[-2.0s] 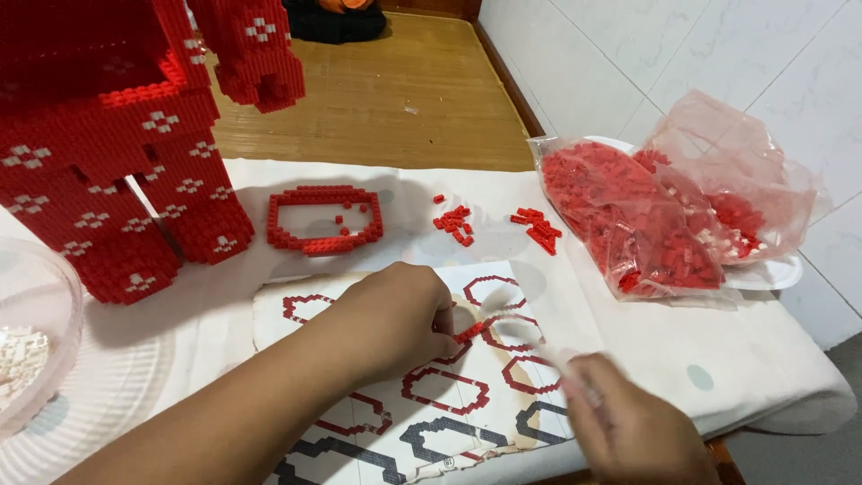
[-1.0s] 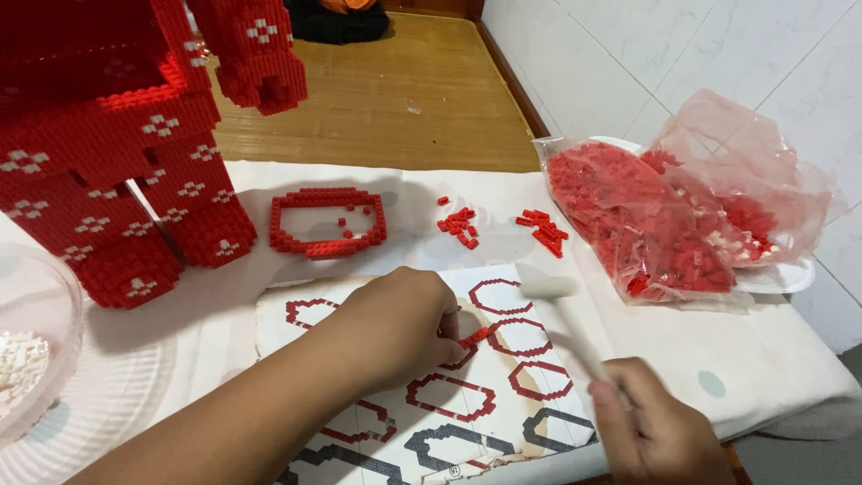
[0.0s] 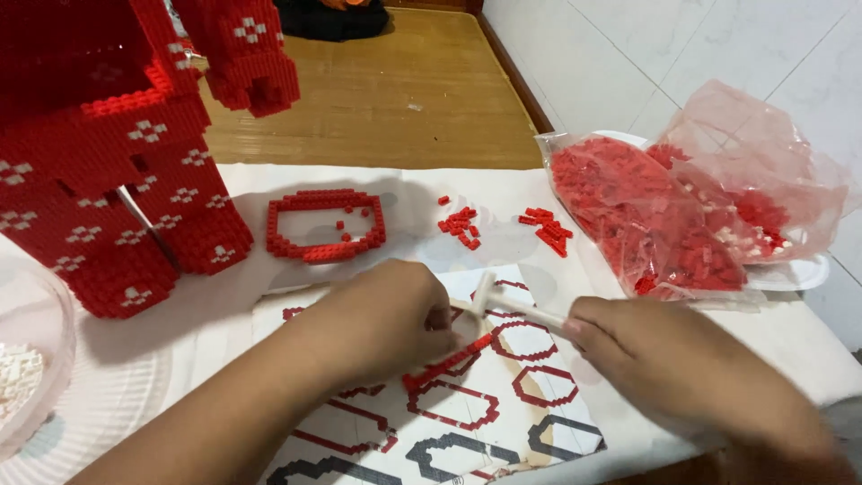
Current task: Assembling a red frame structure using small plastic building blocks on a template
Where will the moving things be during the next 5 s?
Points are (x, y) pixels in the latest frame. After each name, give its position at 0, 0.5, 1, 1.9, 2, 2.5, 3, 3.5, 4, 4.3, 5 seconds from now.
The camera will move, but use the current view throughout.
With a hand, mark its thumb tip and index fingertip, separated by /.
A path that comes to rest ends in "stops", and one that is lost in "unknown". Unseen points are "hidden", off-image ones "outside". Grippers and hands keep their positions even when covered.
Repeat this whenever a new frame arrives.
small white plastic mallet: (532, 313) (531, 324) (568, 329) stops
L-shaped red block frame section: (438, 370) (439, 367) (433, 363) (458, 361) (454, 362) (440, 366) (440, 359) (440, 345) (456, 333) stops
small red brick: hidden hidden hidden hidden hidden (529, 214) (478, 272) (471, 320) (487, 325) (483, 324) (472, 328)
left hand: (453, 339)/(423, 355) (419, 375)/(354, 339) (384, 378)/(349, 352) (457, 364)/(414, 365) (456, 360)/(414, 368) (425, 375)/(402, 369) (444, 362)/(415, 356) (455, 340)/(419, 343) (448, 343)/(436, 346) stops
right hand: (568, 328)/(599, 360) (509, 345)/(536, 311) (517, 329)/(557, 302) (525, 268)/(511, 284) (523, 227)/(514, 235) (533, 222)/(528, 220) (491, 278)/(485, 277) (482, 322)/(459, 317) (493, 341)/(491, 330) (494, 333)/(478, 328) (483, 332)/(485, 335)

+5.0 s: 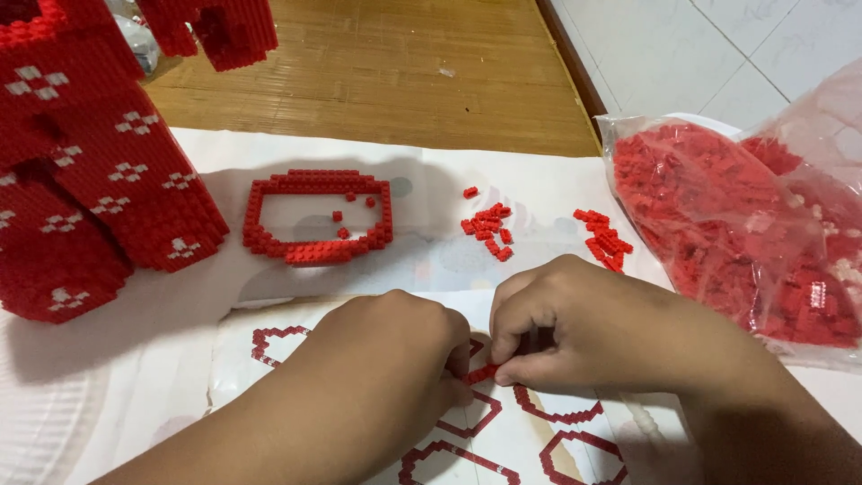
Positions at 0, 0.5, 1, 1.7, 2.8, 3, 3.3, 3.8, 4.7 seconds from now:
small white plastic mallet: (622, 387) (622, 387) (622, 387) (622, 387) (622, 387) (622, 387) (622, 387) (622, 387) (652, 390)
L-shaped red block frame section: (470, 377) (469, 378) (470, 379) (470, 377) (476, 370) (494, 375) (487, 378) (491, 379) (478, 393)
small red brick: (492, 369) (489, 370) (490, 372) (489, 370) (498, 362) (514, 367) (503, 372) (517, 370) (518, 380)
left hand: (464, 397)/(449, 397) (466, 394)/(443, 395) (458, 387)/(442, 395) (458, 387)/(436, 396) (460, 382)/(442, 390) (482, 386)/(457, 396) (488, 384)/(458, 417) (487, 389)/(450, 400) (464, 424)/(441, 413)
right hand: (505, 377)/(507, 382) (508, 375)/(511, 382) (508, 376)/(502, 383) (513, 372)/(511, 383) (514, 375)/(500, 364) (527, 372)/(517, 368) (527, 370)/(525, 387) (547, 396)/(521, 353) (685, 427)/(686, 440)

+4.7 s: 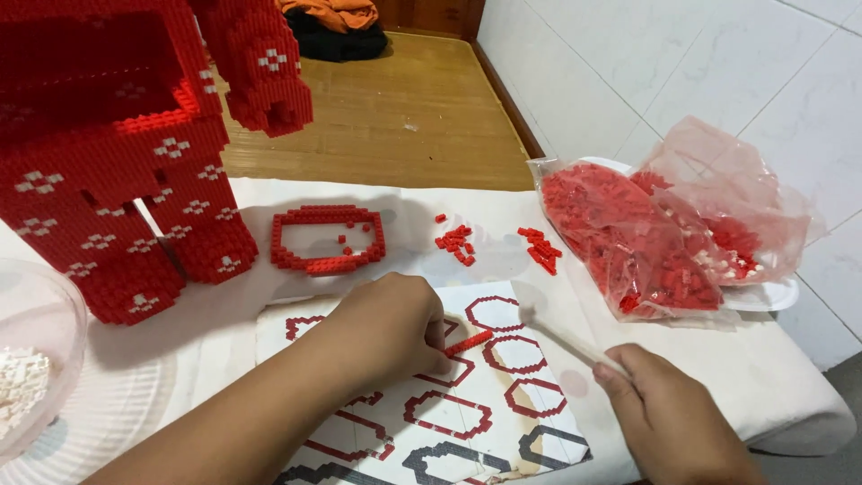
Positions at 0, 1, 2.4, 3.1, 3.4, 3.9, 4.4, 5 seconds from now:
small white plastic mallet: (579, 349) (533, 364) (510, 308) (509, 289) (512, 282) (520, 284) stops
L-shaped red block frame section: (455, 349) (454, 348) (463, 374) (429, 401) (428, 400) (430, 400) (480, 344) (519, 352)
left hand: (447, 372)/(430, 365) (447, 374)/(430, 365) (471, 395)/(467, 388) (502, 411)/(488, 384) (499, 415)/(491, 389) (493, 415)/(491, 395) (501, 390)/(470, 388) (520, 409)/(512, 371)
right hand: (602, 371)/(606, 384) (569, 389)/(568, 405) (499, 325)/(521, 308) (496, 319)/(534, 303) (500, 311)/(538, 296) (503, 339)/(436, 335) (495, 334)/(479, 342) (473, 341)/(471, 338)

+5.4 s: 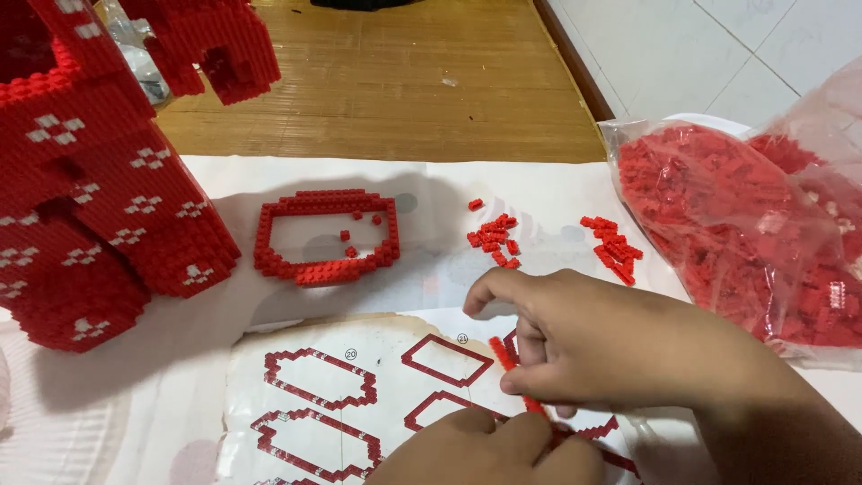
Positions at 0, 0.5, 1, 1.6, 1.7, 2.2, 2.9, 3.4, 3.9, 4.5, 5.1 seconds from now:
L-shaped red block frame section: (532, 403) (490, 384) (475, 398) (458, 414) (456, 414) (477, 408) (469, 403) (479, 406) (475, 410) (432, 444) (431, 446)
small red brick: hidden hidden hidden hidden hidden (510, 350) (516, 362) (496, 378) stops
left hand: outside/(560, 465) (557, 450)/(532, 455) (497, 442)/(476, 378) (450, 429)/(414, 408) (450, 431)/(411, 410) (465, 420)/(446, 412) (468, 415)/(436, 415) (464, 426)/(443, 433) (483, 440)/(407, 412) (485, 448)/(399, 418) (483, 446)/(401, 418)
right hand: (519, 380)/(478, 328) (551, 229)/(547, 239) (641, 221)/(623, 241) (642, 283)/(650, 287) (647, 285)/(654, 291) (535, 363)/(518, 358) (540, 384)/(522, 361) (528, 394)/(506, 386) (524, 393)/(504, 386) stops

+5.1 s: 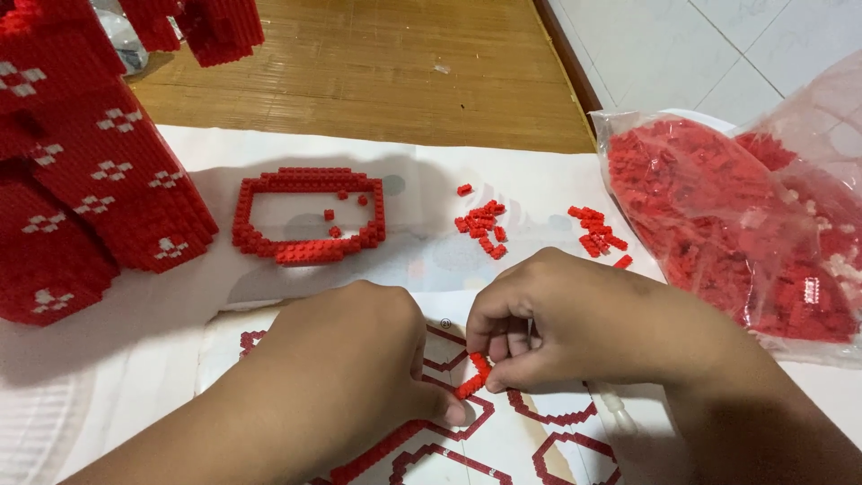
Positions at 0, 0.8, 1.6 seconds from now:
small white plastic mallet: (597, 381) (597, 381) (579, 355)
left hand: (464, 429)/(382, 400) (464, 426)/(390, 389) (460, 434)/(443, 353)
right hand: (505, 372)/(484, 367) (501, 367)/(476, 365) (544, 369)/(540, 329)

